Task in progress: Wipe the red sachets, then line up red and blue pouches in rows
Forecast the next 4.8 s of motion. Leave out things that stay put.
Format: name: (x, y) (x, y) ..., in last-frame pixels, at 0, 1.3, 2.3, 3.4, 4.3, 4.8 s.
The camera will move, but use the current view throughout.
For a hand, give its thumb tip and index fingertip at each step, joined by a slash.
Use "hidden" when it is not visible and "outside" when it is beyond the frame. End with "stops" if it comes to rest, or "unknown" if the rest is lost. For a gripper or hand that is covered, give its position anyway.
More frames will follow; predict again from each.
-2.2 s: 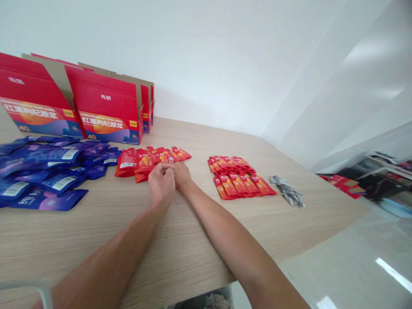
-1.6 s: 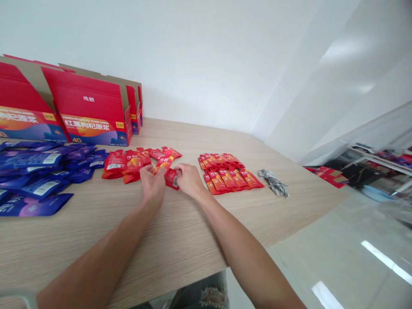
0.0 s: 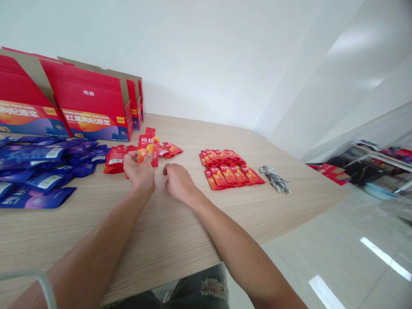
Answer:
red sachet: (147, 148) (169, 155) (186, 161) (235, 172) hidden hidden
left hand: (149, 153)/(140, 152) (167, 162)/(161, 158) (186, 172)/(185, 166) (197, 187)/(205, 175) (207, 204)/(212, 198) (195, 189)/(198, 193)
right hand: (170, 180)/(163, 175) (218, 172)/(225, 167) (177, 162)/(186, 160) (232, 170)/(235, 172) (159, 160)/(162, 149) (173, 152)/(173, 154)

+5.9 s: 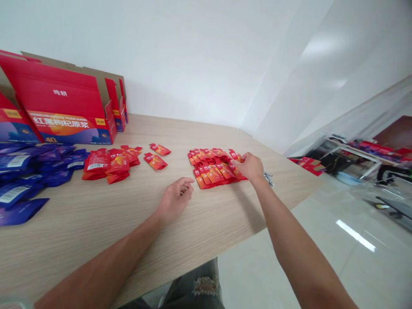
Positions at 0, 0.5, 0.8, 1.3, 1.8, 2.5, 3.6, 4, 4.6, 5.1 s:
red sachet: (236, 158) (233, 168) (235, 171) hidden hidden hidden hidden hidden hidden hidden
red sachet: (155, 160) (155, 160) (155, 160) (152, 161) (154, 163) (219, 167) hidden hidden hidden hidden
red sachet: (160, 149) (160, 149) (160, 149) (160, 149) (160, 149) (160, 149) (160, 149) (156, 149) (176, 155) (239, 168)
left hand: (195, 188)/(195, 184) (194, 191)/(196, 186) (194, 192)/(196, 187) (201, 211)/(203, 201) (199, 212)/(202, 203) (201, 210)/(203, 201) (204, 211)/(203, 202) (201, 214)/(203, 206) (202, 213)/(202, 202) (202, 211)/(202, 201)
right hand: (230, 162)/(239, 161) (229, 168)/(237, 171) (242, 160)/(245, 162) (151, 163)/(162, 155) (155, 168)/(160, 161) (216, 170)/(221, 170) (184, 165)/(183, 160) (154, 156)/(164, 147) (180, 161)/(184, 159) (237, 170)/(241, 170)

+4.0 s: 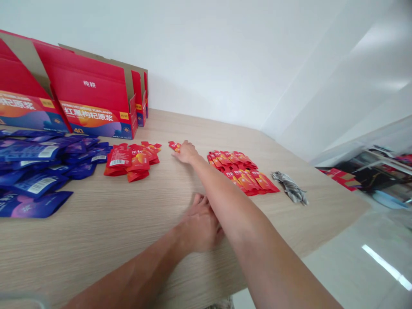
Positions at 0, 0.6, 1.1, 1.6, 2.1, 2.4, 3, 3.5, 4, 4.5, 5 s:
red sachet: (176, 147) (199, 157) (270, 179) (263, 179) (266, 181) (266, 181) hidden hidden hidden hidden hidden
red sachet: hidden hidden hidden hidden hidden hidden hidden (143, 157) (187, 156) (246, 231) (243, 218)
right hand: (172, 154)/(183, 145) (201, 163)/(205, 161) (265, 180)/(269, 180) (256, 177)/(261, 179) (278, 178)/(280, 179) (271, 176)/(277, 173) (128, 180)/(131, 154) (141, 170)/(140, 164) (197, 166)/(192, 154) (256, 225)/(249, 219) (246, 236)/(240, 226)

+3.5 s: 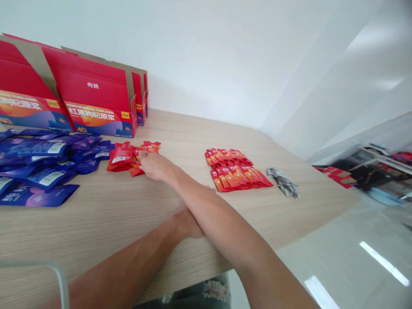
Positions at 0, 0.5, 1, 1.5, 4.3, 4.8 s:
red sachet: (143, 154) (184, 152) (239, 220) (235, 207) (242, 213) (242, 213)
left hand: (214, 221)/(217, 201) (210, 207)/(218, 201) (224, 226)/(233, 214) (222, 218)/(230, 212) unknown
right hand: (141, 166)/(140, 161) (193, 161)/(189, 150) (248, 214)/(243, 210) (238, 224)/(233, 215) (151, 167)/(140, 155) (170, 153)/(159, 147)

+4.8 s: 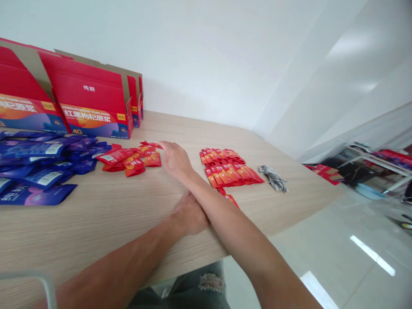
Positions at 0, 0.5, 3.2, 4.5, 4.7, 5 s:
red sachet: (153, 145) (245, 203) (246, 207) stops
red sachet: (151, 159) (151, 159) (160, 154) (253, 201) (255, 203) (258, 205)
right hand: (166, 153)/(155, 147) (259, 217)/(246, 205) (170, 159)/(167, 158) (260, 215)/(254, 203) (260, 210)/(258, 195) (200, 181)/(199, 163)

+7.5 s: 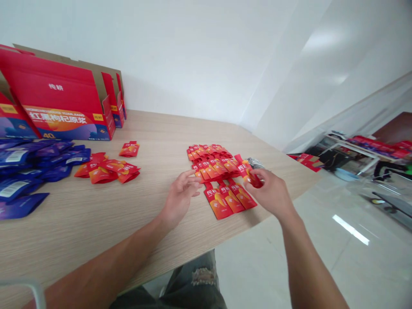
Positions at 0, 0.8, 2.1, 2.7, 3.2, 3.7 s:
red sachet: (248, 173) (254, 192) stops
red sachet: (129, 149) (129, 149) (129, 149) (129, 149) (126, 146) (151, 148)
left hand: (202, 182)/(196, 173) (194, 190)/(191, 177) (195, 192)/(193, 178) (201, 202)/(206, 189) (212, 207)/(214, 190) (208, 211)/(212, 193)
right hand: (243, 181)/(245, 175) (262, 188)/(257, 191) (261, 202)/(259, 193) (155, 164)/(150, 157) (121, 154)/(132, 145) (155, 159)/(158, 154)

